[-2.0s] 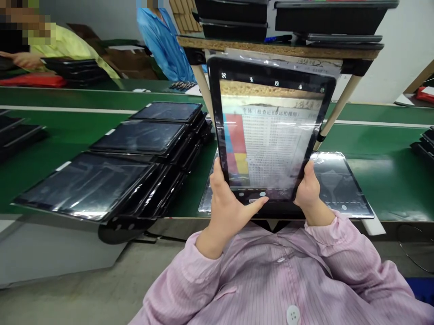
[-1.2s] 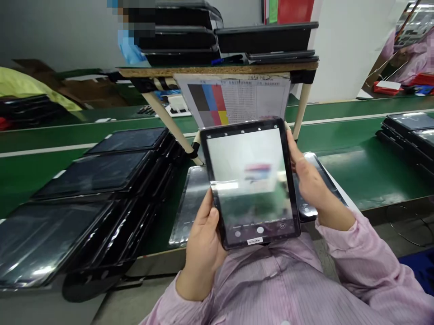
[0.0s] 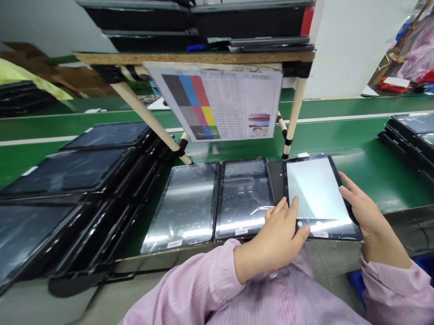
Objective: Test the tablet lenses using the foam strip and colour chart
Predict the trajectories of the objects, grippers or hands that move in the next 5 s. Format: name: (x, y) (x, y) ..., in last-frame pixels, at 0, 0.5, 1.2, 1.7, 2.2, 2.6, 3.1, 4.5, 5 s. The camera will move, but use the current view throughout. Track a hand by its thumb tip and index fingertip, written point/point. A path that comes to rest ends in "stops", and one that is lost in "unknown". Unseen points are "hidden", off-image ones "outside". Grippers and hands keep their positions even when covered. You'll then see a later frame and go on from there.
black tablet: (319, 197) (251, 166) (203, 163) (204, 161) (192, 167) (192, 153) (198, 144) (239, 191) (309, 192)
left hand: (309, 227)/(300, 197) (237, 226)/(200, 180) (225, 221)/(148, 199) (230, 220)/(146, 201) (197, 220)/(144, 201) (208, 205)/(139, 178) unknown
right hand: (337, 184)/(336, 172) (306, 179)/(299, 145) (257, 161)/(229, 170) (255, 161)/(226, 161) (248, 170)/(227, 174) (240, 156)/(225, 158) (243, 154)/(224, 155) (290, 180)/(278, 130) (338, 156)/(324, 151)

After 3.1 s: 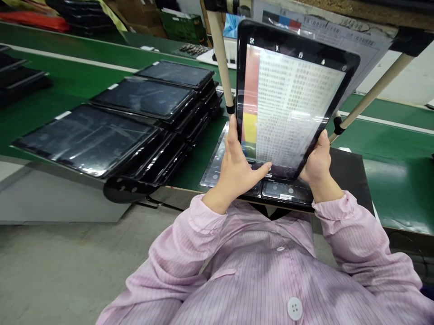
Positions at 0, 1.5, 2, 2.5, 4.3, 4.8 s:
black tablet: (288, 101) (317, 156) (357, 185) (348, 183) (332, 187) (341, 185)
right hand: (323, 124)/(296, 122) (419, 153)/(393, 106) (404, 160)/(381, 152) unknown

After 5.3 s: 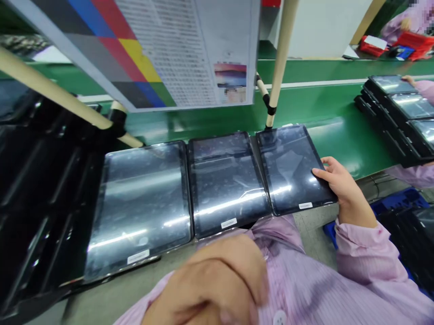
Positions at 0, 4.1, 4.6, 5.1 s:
black tablet: (227, 182) (393, 119) (350, 131) (329, 143)
black tablet: (295, 168) (413, 150) (378, 160) (362, 166)
black tablet: (142, 206) (389, 90) (342, 98) (314, 115)
right hand: (309, 169)/(318, 163) (428, 148)/(422, 151) (419, 159)/(405, 170) (410, 141)/(410, 148)

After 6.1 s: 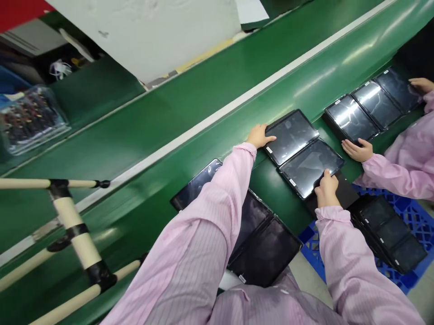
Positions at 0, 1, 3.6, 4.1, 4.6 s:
black tablet: (311, 167) (276, 210) hidden hidden hidden
black tablet: (136, 301) (136, 301) (136, 301) (145, 309) (166, 309)
left hand: (274, 138)/(269, 127) outside (268, 218)/(265, 209) outside outside

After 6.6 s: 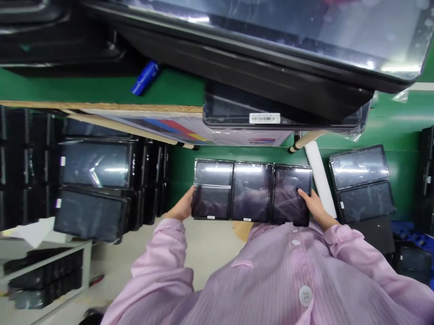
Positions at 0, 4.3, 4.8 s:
black tablet: (212, 190) (211, 187) (191, 193)
black tablet: (292, 195) (277, 192) (319, 203)
left hand: (201, 185)/(205, 188) (188, 179)/(208, 180) (173, 187)/(193, 188)
right hand: (298, 190)/(301, 189) (277, 205)/(285, 200) (323, 209)/(323, 206)

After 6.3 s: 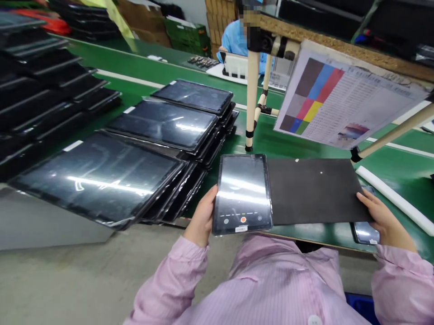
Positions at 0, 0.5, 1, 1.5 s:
black tablet: (243, 193) (242, 204) (292, 215) (348, 229)
black foam sheet: (302, 191) (299, 191) (283, 198) outside
left hand: (221, 186)/(226, 186) (219, 199)/(222, 196) unknown
right hand: (353, 195)/(350, 187) (357, 183)/(351, 183) (365, 201)/(362, 200) (413, 270)/(418, 265)

